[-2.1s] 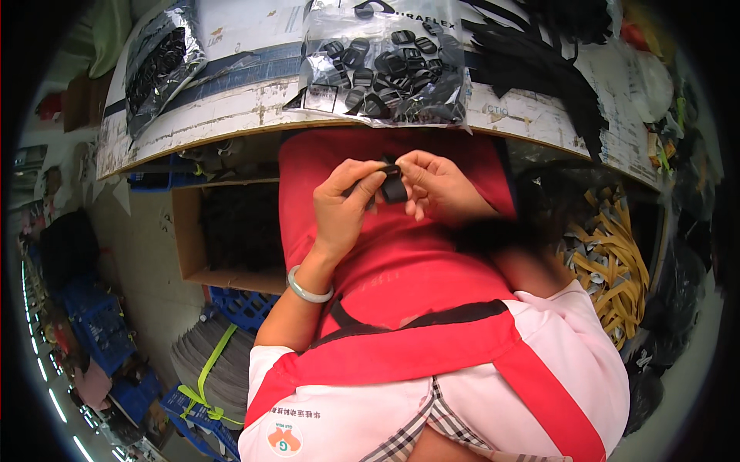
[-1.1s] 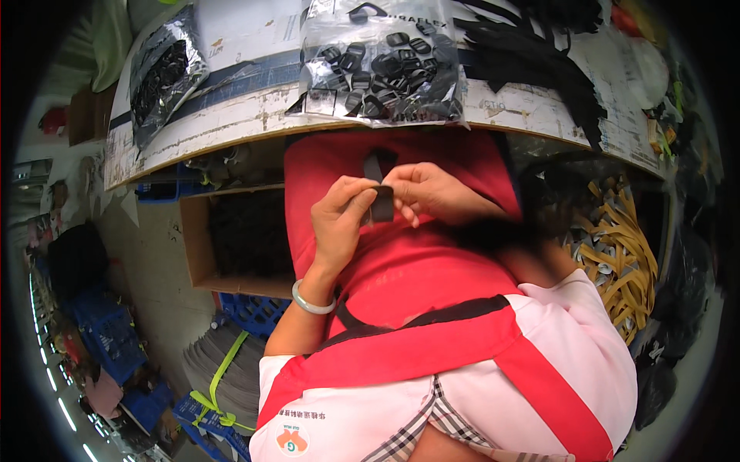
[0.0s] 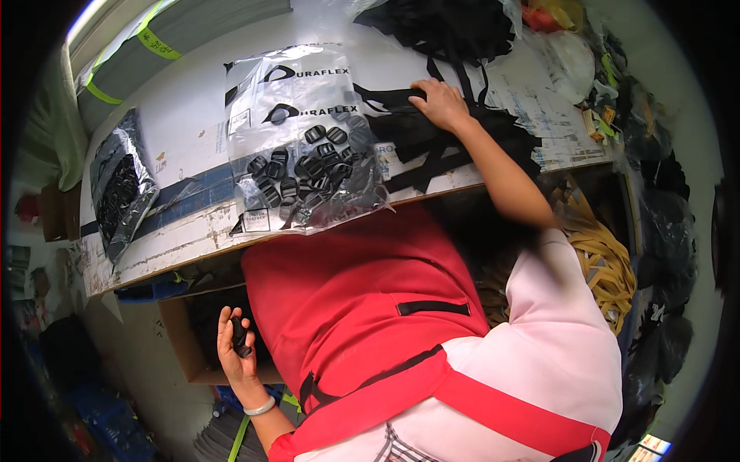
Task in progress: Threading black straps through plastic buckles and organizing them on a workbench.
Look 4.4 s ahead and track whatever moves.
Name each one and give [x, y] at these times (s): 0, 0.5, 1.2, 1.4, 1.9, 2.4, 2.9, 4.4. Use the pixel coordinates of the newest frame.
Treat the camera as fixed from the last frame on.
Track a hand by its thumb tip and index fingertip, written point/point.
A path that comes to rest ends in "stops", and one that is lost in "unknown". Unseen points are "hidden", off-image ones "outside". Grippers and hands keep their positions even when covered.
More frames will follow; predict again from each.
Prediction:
black webbing strap: hidden hidden [331, 260] [328, 274] [339, 283] [345, 275] [342, 285] hidden
black plastic buckle: hidden [281, 298] [302, 263] [296, 267] [304, 270] [299, 266] [307, 274] hidden
small handful of black buckles: [238, 336] [281, 321] hidden hidden hidden hidden hidden [210, 358]
left hand: [229, 321]/[227, 306] [281, 299]/[280, 294] [307, 269]/[315, 270] [305, 275]/[306, 274] [306, 279]/[302, 272] [303, 275]/[297, 270] [309, 281]/[301, 273] [219, 359]/[199, 338]
right hand: [411, 98]/[414, 83] [479, 59]/[486, 63] [345, 253]/[350, 258] [340, 268]/[346, 275] [325, 274]/[328, 280] [319, 261]/[315, 267] [316, 270]/[311, 262] [302, 300]/[306, 302]

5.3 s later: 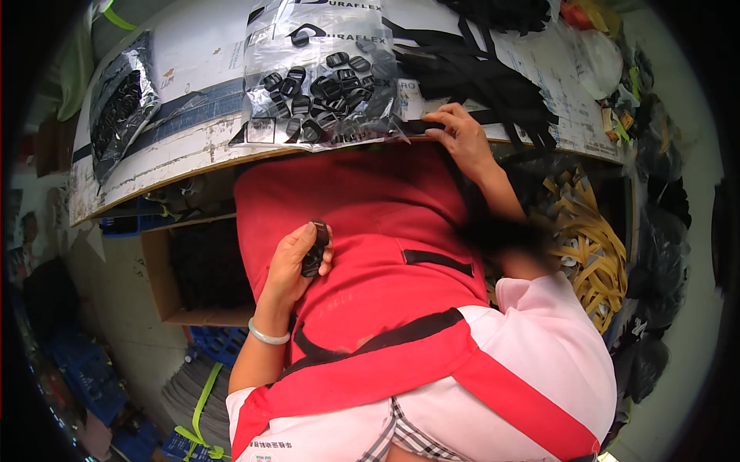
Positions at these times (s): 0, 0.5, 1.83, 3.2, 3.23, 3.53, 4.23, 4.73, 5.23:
black webbing strap: [462, 120] [454, 118] [398, 181] [333, 209] [326, 213] [211, 245] hidden hidden hidden
black plastic buckle: [319, 232] [324, 229] [325, 207] [317, 251] [302, 256] [149, 266] hidden hidden hidden
black webbing strap: hidden hidden hidden hidden hidden [469, 126] [598, 128] [372, 243] [372, 236]
black plastic buckle: hidden hidden hidden hidden hidden hidden [307, 213] [330, 209] [329, 203]
small handful of black buckles: [311, 261] [314, 258] hidden hidden hidden [161, 320] hidden hidden hidden
left hand: [308, 222]/[328, 233] [312, 221]/[326, 229] [324, 221]/[323, 206] [301, 249]/[307, 243] [282, 258]/[288, 252] [145, 293]/[147, 283] [311, 221]/[321, 216] [336, 221]/[344, 232] [336, 220]/[340, 219]
right hand: [431, 132]/[428, 114] [431, 123]/[432, 115] [340, 200]/[334, 202] [361, 185]/[360, 193] [377, 173]/[376, 180] [475, 160]/[474, 168] [615, 150]/[624, 153] [350, 215]/[350, 224] [350, 209]/[350, 218]

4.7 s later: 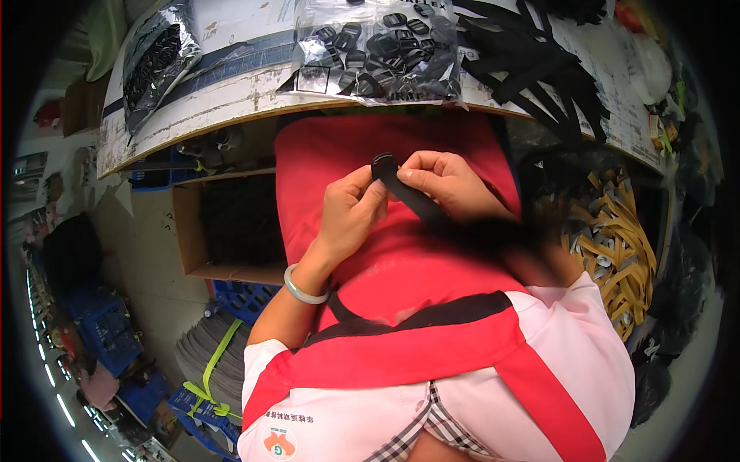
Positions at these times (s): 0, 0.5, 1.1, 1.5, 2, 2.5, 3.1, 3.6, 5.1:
black webbing strap: [423, 206] [424, 199] [419, 207] [396, 183] [385, 184] hidden hidden hidden hidden
black plastic buckle: [383, 165] [381, 159] [382, 172] [379, 160] [382, 185] hidden hidden hidden hidden
black webbing strap: hidden hidden hidden hidden hidden hidden [487, 98] [408, 199] [389, 193]
black plastic buckle: hidden hidden [353, 211] [297, 226] [247, 240] [212, 250] [347, 173] [369, 172] [371, 172]
left hand: [387, 178]/[394, 191] [387, 177]/[390, 177] [370, 171]/[384, 165] [370, 162]/[379, 156] [371, 199]/[376, 193] [202, 237]/[202, 228] [350, 177]/[357, 175] [365, 175]/[380, 173] [361, 173]/[372, 164]
right hand: [404, 173]/[402, 183] [405, 166]/[403, 177] [397, 169]/[391, 167] [403, 178]/[407, 169] [394, 168]/[393, 179] [472, 90]/[478, 74] [485, 106]/[486, 101] [394, 177]/[392, 187] [385, 177]/[381, 169]

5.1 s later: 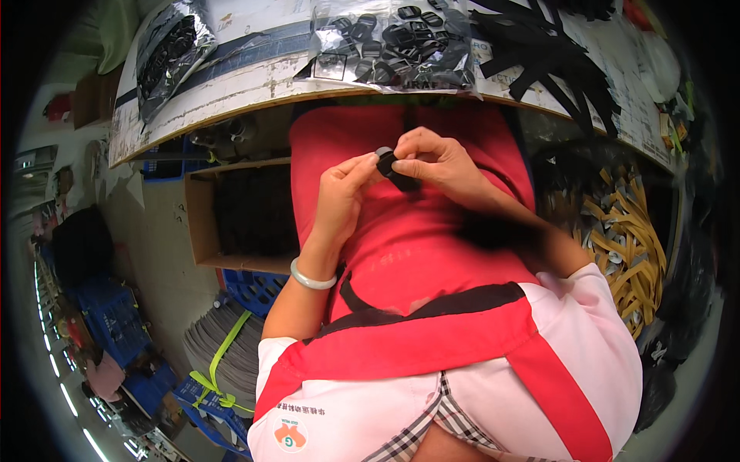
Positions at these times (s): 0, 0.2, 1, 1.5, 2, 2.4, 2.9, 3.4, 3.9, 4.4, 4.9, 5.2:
black webbing strap: [404, 179] [396, 164] [360, 175] hidden hidden hidden hidden hidden hidden hidden hidden hidden
black plastic buckle: [385, 158] [385, 148] [351, 204] hidden hidden hidden hidden hidden hidden hidden hidden hidden
black plastic buckle: hidden hidden hidden hidden hidden hidden hidden hidden hidden [431, 140] [399, 154] [379, 170]
handful of black buckles: hidden hidden hidden hidden [413, 43] [383, 27] [392, 46] [391, 119] [387, 150] [395, 194] [392, 199] [386, 202]
left hand: [376, 159]/[386, 151] [374, 152]/[381, 142] [330, 208]/[335, 199] [326, 151]/[321, 124] [442, 68]/[429, 33] [400, 17]/[396, 28] [387, 16]/[402, 26] [393, 95]/[411, 104] [381, 127]/[399, 131] [405, 183]/[412, 186] [382, 160]/[408, 183] [380, 164]/[406, 173]
right hand: [399, 162]/[395, 155] [408, 168]/[405, 158] [396, 135]/[397, 144] [384, 188]/[385, 190] [401, 171]/[400, 172] [401, 173]/[396, 173] [425, 97]/[417, 104] [421, 117]/[411, 119] [411, 147]/[403, 149] [433, 142]/[421, 130] [407, 150]/[392, 139] [393, 165]/[380, 156]

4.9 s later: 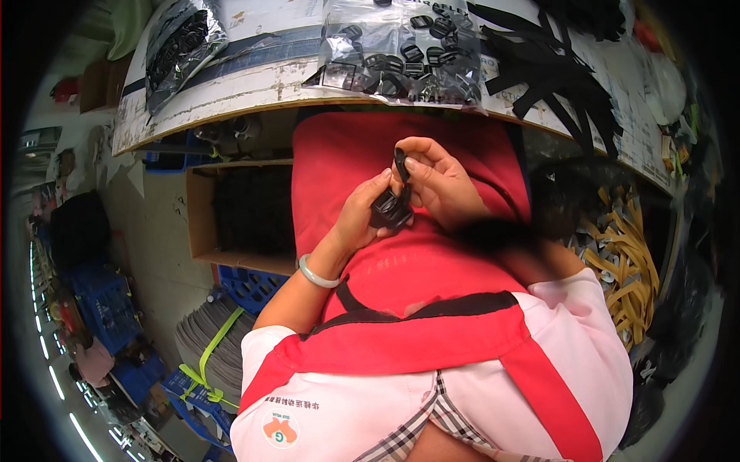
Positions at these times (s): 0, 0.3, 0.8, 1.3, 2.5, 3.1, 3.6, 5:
black webbing strap: hidden hidden [521, 74] [521, 74] [439, 194] [418, 188] [412, 173] hidden
black plastic buckle: [401, 165] [381, 180] [388, 191] [396, 168] [399, 138] [401, 152] [399, 148] hidden
handful of black buckles: [391, 209] [385, 211] [380, 208] [375, 201] [374, 169] [368, 180] [372, 172] [350, 212]
left hand: [384, 170]/[408, 194] [382, 173]/[406, 184] [384, 167]/[401, 177] [387, 170]/[400, 180] [398, 153]/[403, 141] [385, 161]/[392, 153] [389, 152]/[394, 148] [369, 214]/[373, 213]
right hand: [409, 163]/[395, 150] [394, 176]/[382, 167] [399, 181]/[391, 180] [486, 134]/[483, 127] [420, 146]/[416, 163] [415, 146]/[402, 150] [417, 164]/[419, 150] [354, 202]/[347, 196]

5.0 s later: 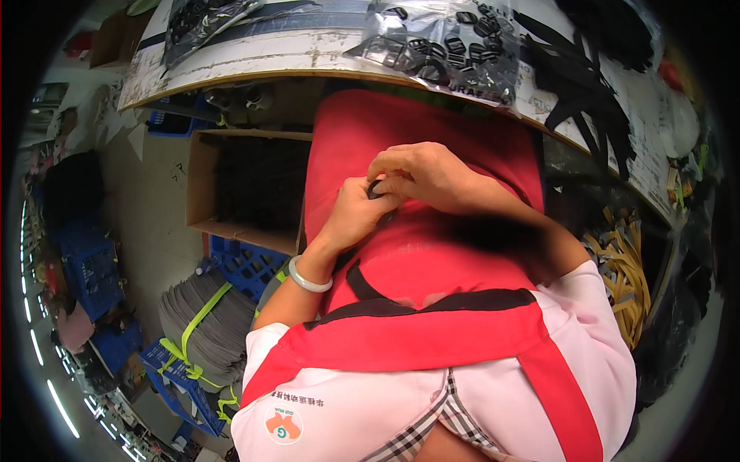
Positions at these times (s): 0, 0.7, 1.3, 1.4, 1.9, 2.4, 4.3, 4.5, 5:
black webbing strap: hidden [574, 108] [573, 112] [572, 112] [643, 110] [484, 184] hidden hidden hidden
black plastic buckle: hidden [396, 148] [391, 146] [395, 149] [425, 150] [447, 141] hidden hidden hidden
handful of black buckles: [377, 191] [387, 193] [377, 191] [380, 192] [407, 180] [415, 157] [282, 200] [371, 187] [387, 191]
left hand: [397, 195]/[400, 194] [397, 156]/[406, 153] [381, 147]/[394, 157] [383, 148]/[394, 160] [425, 151]/[426, 162] [443, 155]/[444, 141] [257, 162]/[275, 164] [361, 139]/[383, 155] [383, 143]/[407, 159]
right hand: [386, 180]/[379, 172] [413, 156]/[408, 161] [561, 127]/[564, 113] [551, 135]/[555, 120] [622, 126]/[630, 109] [467, 145]/[462, 156] [384, 182]/[382, 178] [389, 184]/[381, 167] [407, 170]/[405, 164]

